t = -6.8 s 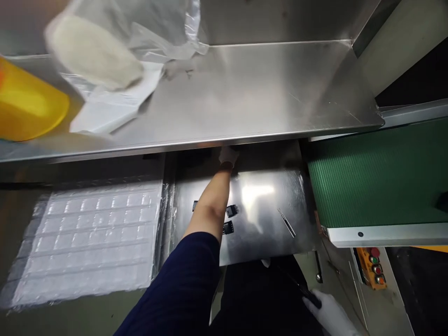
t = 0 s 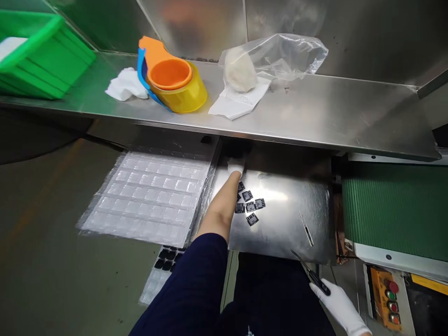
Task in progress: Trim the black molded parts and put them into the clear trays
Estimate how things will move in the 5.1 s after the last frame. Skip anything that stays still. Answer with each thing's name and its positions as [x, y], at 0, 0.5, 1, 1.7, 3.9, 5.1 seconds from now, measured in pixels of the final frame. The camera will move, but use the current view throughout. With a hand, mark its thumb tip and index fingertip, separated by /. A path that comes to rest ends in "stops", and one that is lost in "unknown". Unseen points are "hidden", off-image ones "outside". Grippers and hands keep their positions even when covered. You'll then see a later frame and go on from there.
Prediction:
black-handled trimming tool: [314, 277] [314, 271] [325, 268] [321, 283] [308, 269] [318, 272]
black molded part: hidden hidden hidden hidden [238, 167] [268, 232]
right hand: [311, 283]/[312, 288] [312, 275]/[314, 286] [326, 278]/[331, 286] [328, 293]/[332, 297] [304, 274]/[307, 279] [320, 285]/[324, 289]

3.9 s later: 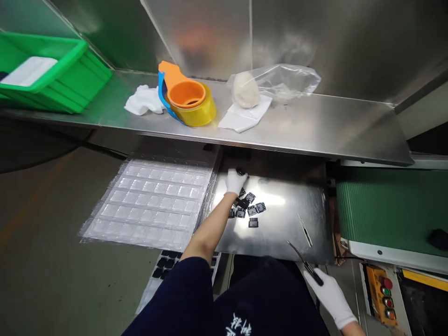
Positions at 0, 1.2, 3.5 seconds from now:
black-handled trimming tool: [309, 268] [318, 270] [320, 265]
black molded part: [241, 172] [270, 234] hidden
left hand: [251, 184]/[248, 184] [276, 243]/[274, 241] [281, 220]/[276, 215]
right hand: [305, 272]/[308, 278] [320, 281]/[324, 286] [318, 270]/[320, 280]

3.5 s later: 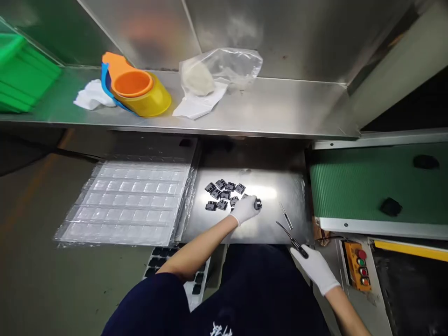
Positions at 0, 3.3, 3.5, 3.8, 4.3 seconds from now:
black-handled trimming tool: [295, 244] [299, 273] [298, 256] [299, 243] [297, 249]
black molded part: hidden hidden [236, 160] [269, 212] [270, 226]
right hand: [293, 249]/[296, 257] [294, 276]/[297, 280] [297, 263]/[300, 270] [299, 250]/[303, 259] [302, 256]/[305, 263]

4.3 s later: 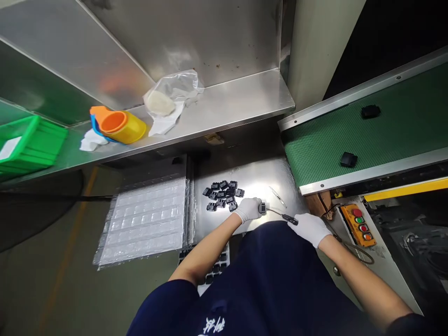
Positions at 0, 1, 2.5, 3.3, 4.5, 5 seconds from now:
black-handled trimming tool: [286, 217] [277, 223] [281, 222] [280, 214] [298, 228] [295, 227]
black molded part: [262, 207] [239, 211] hidden hidden hidden hidden
black molded part: hidden hidden [202, 165] [258, 206] [270, 206] [270, 206]
left hand: [263, 215]/[259, 208] [240, 207]/[250, 213] [217, 176]/[215, 177] [257, 213]/[254, 207] unknown
right hand: [289, 221]/[296, 228] [278, 228]/[287, 233] [276, 225]/[282, 229] [281, 217]/[290, 224] [295, 231]/[300, 235] unknown

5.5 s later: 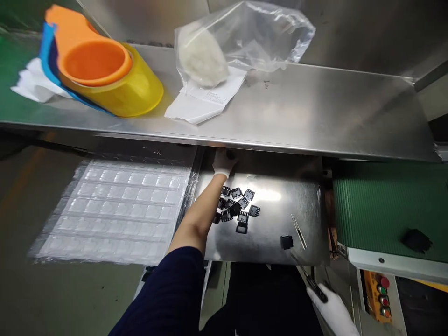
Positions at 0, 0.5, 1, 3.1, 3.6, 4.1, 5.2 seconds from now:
black-handled trimming tool: [312, 283] [315, 278] [317, 289] hidden [308, 271] [305, 269] [312, 282]
black molded part: [231, 154] [282, 238] [280, 252] hidden hidden hidden hidden
black molded part: hidden hidden hidden hidden hidden [272, 235] [257, 241]
left hand: [239, 160]/[230, 157] [281, 247]/[279, 237] [284, 266]/[276, 249] unknown
right hand: [309, 289]/[309, 294] [317, 285]/[323, 294] [323, 300]/[326, 305] [293, 246]/[293, 230] [303, 277]/[306, 276] [307, 278]/[313, 285] [314, 295]/[315, 291]

